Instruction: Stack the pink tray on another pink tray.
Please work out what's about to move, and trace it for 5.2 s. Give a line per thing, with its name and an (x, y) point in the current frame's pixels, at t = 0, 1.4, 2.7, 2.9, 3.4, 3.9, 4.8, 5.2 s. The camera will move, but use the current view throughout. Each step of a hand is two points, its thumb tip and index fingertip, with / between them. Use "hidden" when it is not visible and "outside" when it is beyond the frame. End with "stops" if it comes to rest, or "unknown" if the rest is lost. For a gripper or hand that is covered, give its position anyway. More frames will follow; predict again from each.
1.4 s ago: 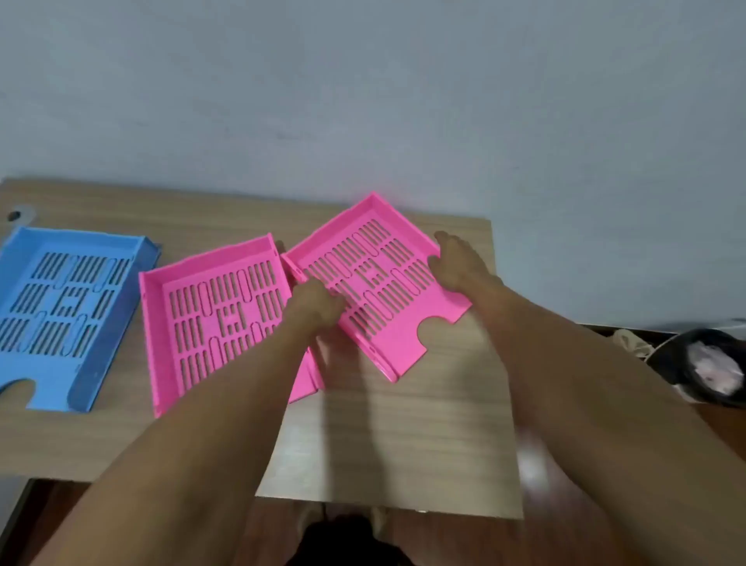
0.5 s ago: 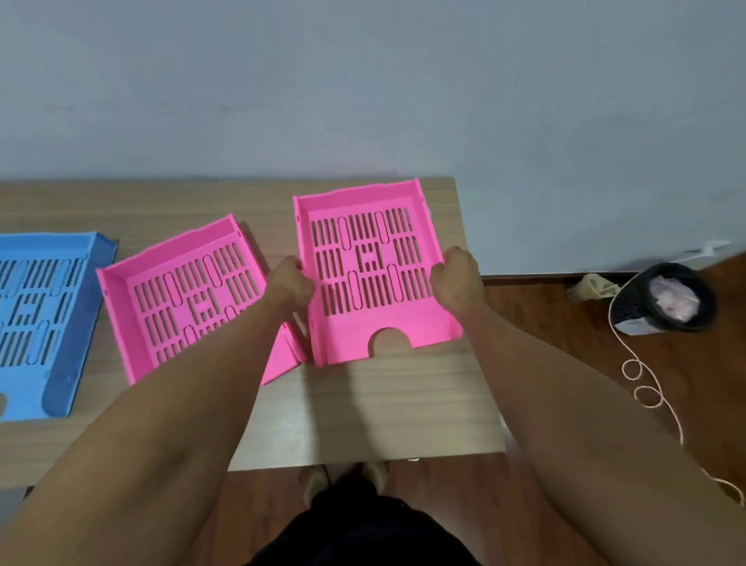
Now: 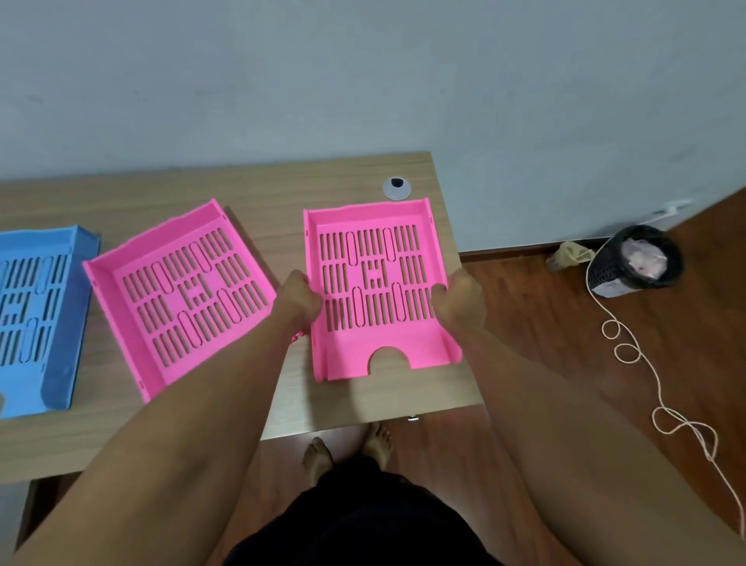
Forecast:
pink plastic tray: (375, 284) (383, 297) stops
pink plastic tray: (194, 299) (198, 300) (259, 272) (312, 275) (374, 280) stops
left hand: (311, 300)/(309, 288) (149, 318)/(138, 306) (174, 305)/(175, 290) (233, 305)/(236, 292) (310, 304)/(311, 292) (313, 302)/(318, 291) (316, 300)/(319, 282) (316, 299)/(317, 280)
right hand: (444, 287)/(450, 290) (268, 281)/(269, 253) (339, 293)/(329, 299) (395, 294)/(388, 294) (458, 294)/(448, 287) (457, 291)/(448, 284) (452, 281)/(442, 278) (453, 283)/(440, 286)

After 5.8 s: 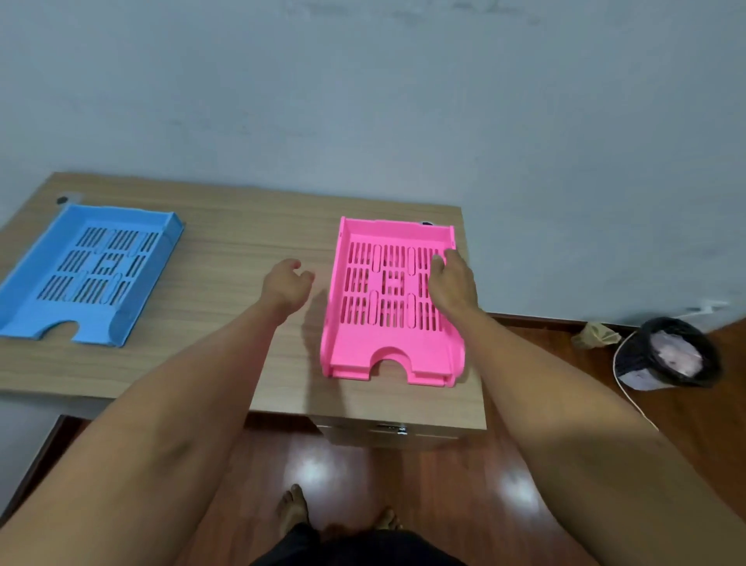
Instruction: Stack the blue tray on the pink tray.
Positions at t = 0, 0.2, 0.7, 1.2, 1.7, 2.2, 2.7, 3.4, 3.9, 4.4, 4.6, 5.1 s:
blue plastic tray: (98, 268) (98, 268) (98, 268) (98, 268) (104, 270) (110, 256) (197, 222) (369, 267) (392, 275) stops
left hand: (310, 273)/(298, 266) (270, 272)/(259, 266) (99, 257)/(98, 251) outside outside/(1, 294) outside/(3, 277) (64, 244)/(83, 243) (281, 292)/(290, 294) (317, 290)/(321, 292) (323, 288)/(326, 291) (327, 288)/(329, 292) (328, 283)/(329, 287)
right hand: (438, 254)/(444, 254) (379, 247)/(391, 239) (207, 255)/(229, 249) (106, 287)/(138, 278) (122, 304)/(127, 295) (135, 286)/(131, 274) (223, 262)/(218, 247) (439, 306)/(426, 292) (454, 306)/(449, 301) (456, 302)/(451, 296) (457, 306)/(453, 300) (461, 300)/(448, 310)

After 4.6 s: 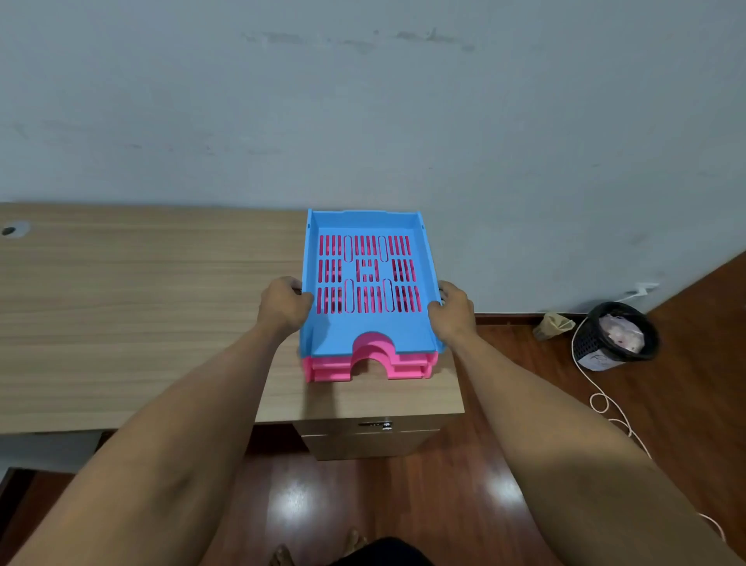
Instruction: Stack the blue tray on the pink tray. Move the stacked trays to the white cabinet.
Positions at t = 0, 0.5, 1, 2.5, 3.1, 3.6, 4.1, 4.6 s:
pink plastic tray: (368, 329) (368, 329) (368, 329) (367, 326) (366, 327) (338, 307) (202, 320) outside
pink plastic tray: (368, 305) (368, 305) (368, 305) (367, 302) (366, 303) (336, 281) (183, 292) outside
blue plastic tray: (368, 278) (368, 275) (368, 277) (368, 274) (367, 274) (335, 252) (152, 263) outside
left hand: (305, 292)/(307, 295) (304, 287)/(306, 291) (306, 291)/(306, 302) (310, 284)/(325, 303) (311, 292)/(320, 301) (270, 272)/(281, 280) (39, 329)/(82, 327) outside
right hand: (427, 298)/(423, 292) (430, 292)/(420, 303) (428, 291)/(422, 303) (428, 280)/(404, 299) (420, 288)/(407, 299) (395, 262)/(386, 272) (238, 258)/(244, 269) outside

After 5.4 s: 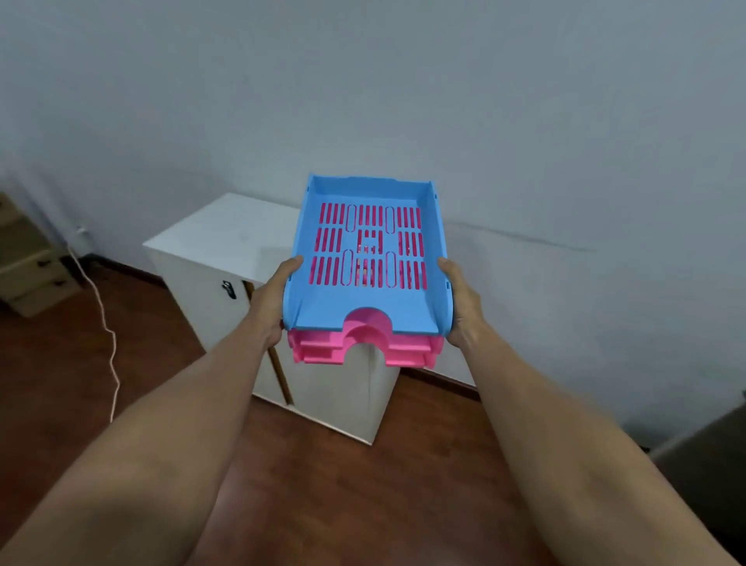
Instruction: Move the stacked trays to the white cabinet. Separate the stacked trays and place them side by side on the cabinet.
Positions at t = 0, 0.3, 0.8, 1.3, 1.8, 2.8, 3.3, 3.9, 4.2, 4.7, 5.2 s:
pink plastic tray: (367, 307) (270, 301) (148, 289) (117, 252) (163, 220) (209, 228) (219, 221) stops
pink plastic tray: (368, 280) (263, 274) (133, 263) (102, 228) (157, 199) (208, 209) (219, 202) stops
blue plastic tray: (369, 250) (253, 242) (112, 230) (82, 196) (142, 171) (195, 182) (208, 177) (210, 177) (209, 177) (207, 176) (202, 173)
left hand: (306, 262)/(313, 270) (185, 265)/(201, 273) (34, 259)/(63, 271) (14, 216)/(37, 233) (88, 174)/(110, 187) (152, 175)/(170, 191) (166, 169)/(184, 184) (170, 171)/(187, 183) (169, 171)/(187, 185) (167, 168)/(184, 183) (169, 173)/(166, 169)
right hand: (434, 263)/(425, 275) (318, 241)/(318, 256) (177, 220)/(184, 236) (139, 187)/(146, 206) (176, 171)/(184, 184) (209, 186)/(220, 200) (222, 179)/(232, 194) (228, 179)/(233, 193) (226, 178)/(231, 194) (227, 178)/(230, 193) (227, 183)/(225, 183)

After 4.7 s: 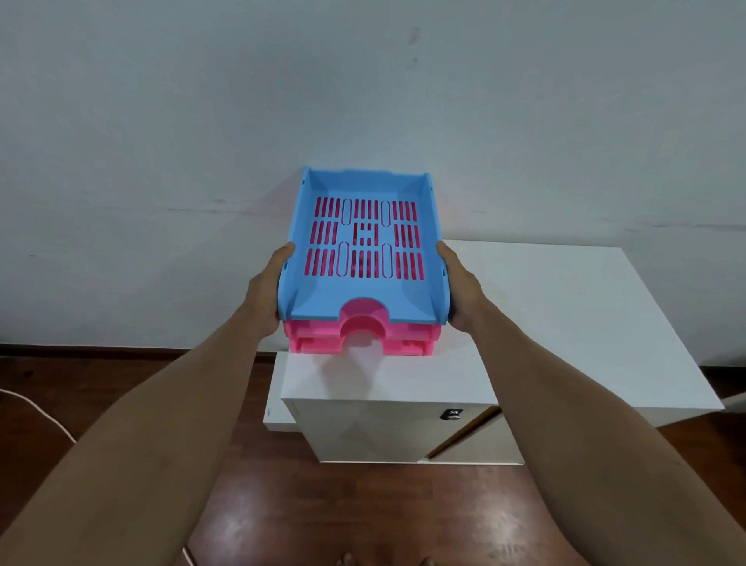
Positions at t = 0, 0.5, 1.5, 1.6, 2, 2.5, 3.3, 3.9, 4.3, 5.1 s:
blue plastic tray: (365, 242) (366, 241) (551, 274) (553, 292) (532, 325) (514, 326) (493, 287) stops
left hand: (296, 248)/(310, 259) (299, 255)/(296, 250) (493, 298)/(475, 285) (499, 316)/(481, 304) (486, 353)/(466, 343) (467, 375)/(455, 355) (444, 348)/(445, 355) (446, 340)/(440, 362) (382, 309)/(374, 311) (288, 291)/(297, 285)
right hand: (435, 246)/(418, 263) (439, 257)/(430, 255) (652, 295)/(652, 291) (652, 309)/(653, 306) (621, 342)/(607, 334) (590, 344)/(579, 339) (558, 300)/(549, 298) (550, 284)/(547, 273) (488, 286)/(483, 274) (440, 293)/(429, 286)

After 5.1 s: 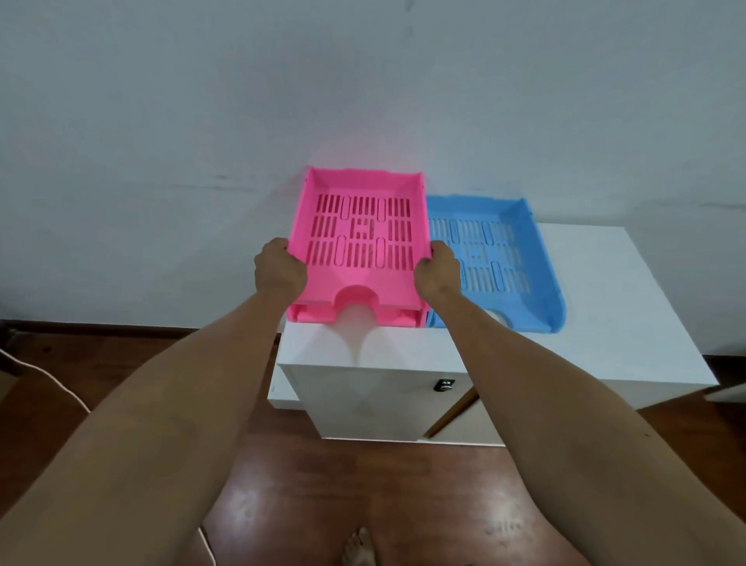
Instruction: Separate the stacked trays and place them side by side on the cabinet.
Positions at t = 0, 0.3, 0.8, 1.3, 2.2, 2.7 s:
pink plastic tray: (360, 237) (371, 224) (487, 217) (619, 239) (622, 289) (602, 275)
left hand: (285, 260)/(294, 256) (295, 249)/(300, 242) (417, 245)/(418, 240) (576, 274)/(571, 266) (595, 316)/(558, 296) (577, 301)/(544, 288)
right hand: (434, 265)/(424, 258) (447, 255)/(440, 247) (584, 253)/(571, 241) (738, 278)/(715, 260) (722, 326)/(706, 311) (697, 306)/(683, 294)

